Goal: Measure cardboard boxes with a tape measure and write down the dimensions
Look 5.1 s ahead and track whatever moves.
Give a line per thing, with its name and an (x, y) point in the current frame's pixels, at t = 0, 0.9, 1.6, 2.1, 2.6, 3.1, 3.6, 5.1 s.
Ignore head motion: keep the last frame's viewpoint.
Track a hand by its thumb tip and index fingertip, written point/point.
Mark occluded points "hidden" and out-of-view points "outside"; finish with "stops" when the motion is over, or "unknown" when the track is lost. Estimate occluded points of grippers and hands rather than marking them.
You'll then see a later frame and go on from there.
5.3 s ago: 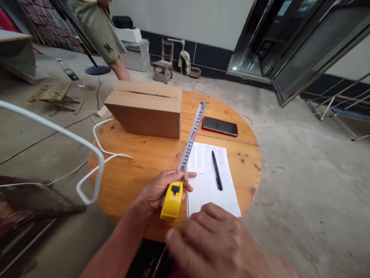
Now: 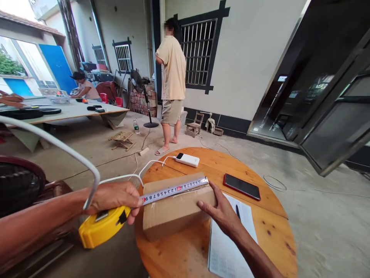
yellow tape measure: (105, 225) (113, 217) (96, 232) (109, 271) (141, 248) (156, 244) (162, 241) hidden
brown cardboard box: (176, 205) (177, 205) (178, 203) (180, 187) (180, 180) (181, 176) (182, 176) (186, 170)
left hand: (145, 203)/(136, 217) (151, 201)/(139, 212) (140, 199)/(130, 214) (134, 229)/(130, 257) (155, 211)/(156, 227) (164, 210)/(166, 223) (168, 209)/(170, 222) unknown
right hand: (200, 200)/(206, 181) (200, 201)/(205, 181) (202, 205)/(209, 180) (194, 187)/(194, 171) (195, 166)/(194, 164) (196, 162)/(195, 163) (196, 162)/(196, 164) (197, 172)/(197, 163)

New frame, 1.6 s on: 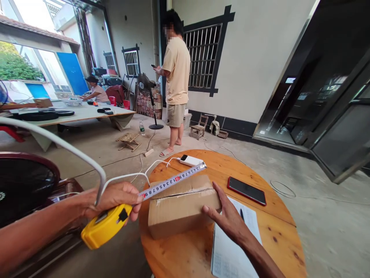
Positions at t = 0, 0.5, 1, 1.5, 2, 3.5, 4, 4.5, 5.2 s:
yellow tape measure: (107, 225) (118, 264) (146, 245) (161, 243) (166, 241) hidden hidden outside (224, 257)
brown cardboard box: (183, 204) (184, 188) (185, 181) (185, 177) (186, 177) (190, 172) (189, 163) stops
black pen: (242, 215) (242, 215) (242, 215) (242, 215) (242, 215) (242, 215) (242, 215) (247, 232) (289, 240)
left hand: (147, 197)/(138, 211) (141, 226)/(136, 252) (160, 210)/(161, 226) (169, 210)/(170, 223) (172, 209)/(174, 222) unknown
right hand: (206, 207)/(213, 182) (199, 188)/(199, 172) (199, 168)/(198, 165) (200, 164)/(199, 165) (201, 164)/(200, 166) (201, 174)/(201, 165) (216, 176)/(216, 169) (251, 237)/(246, 240) (270, 232)/(267, 232)

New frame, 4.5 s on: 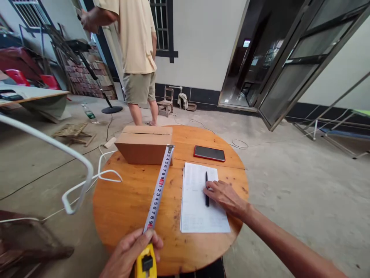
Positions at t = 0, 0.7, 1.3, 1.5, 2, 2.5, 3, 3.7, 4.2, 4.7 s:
yellow tape measure: (146, 263) (187, 218) (189, 206) stops
black pen: (207, 189) (236, 185) (217, 183) stops
left hand: (152, 231)/(158, 242) (191, 187)/(195, 196) (191, 182)/(194, 191) stops
right hand: (212, 190)/(208, 195) (224, 183)/(222, 184) (206, 181)/(203, 184) stops

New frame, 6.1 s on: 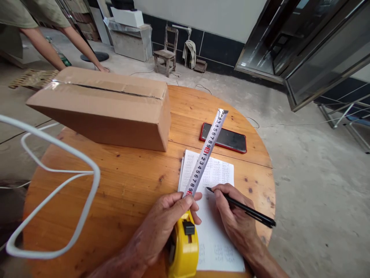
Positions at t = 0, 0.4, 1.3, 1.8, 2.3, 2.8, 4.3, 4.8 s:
black pen: (240, 206) (240, 206) (239, 205) (242, 205) (242, 205) (248, 204) (242, 203) (243, 204)

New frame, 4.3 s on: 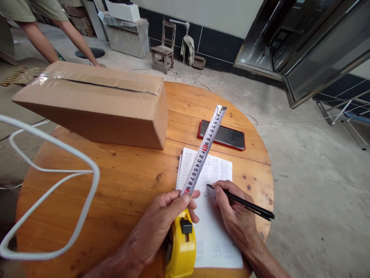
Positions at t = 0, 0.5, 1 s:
black pen: (240, 201) (241, 201) (251, 201)
right hand: (218, 188)/(213, 191) (218, 188)/(213, 192) (228, 186)/(223, 182)

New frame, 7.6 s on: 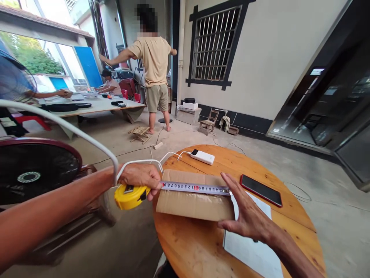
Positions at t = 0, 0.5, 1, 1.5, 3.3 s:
yellow tape measure: (132, 196) (124, 251) (148, 263) (151, 260) hidden
brown cardboard box: (195, 197) (201, 189) (201, 199) (200, 199) (204, 164)
black pen: (254, 229) (254, 229) (254, 229) (254, 229) (263, 225)
left hand: (165, 189)/(154, 196) (156, 212)/(148, 232) (164, 227)/(161, 254) (166, 228)/(162, 253) unknown
right hand: (221, 220)/(225, 176) (227, 187)/(230, 167) (231, 186)/(227, 177) (230, 185)/(225, 177) (267, 229)/(261, 231)

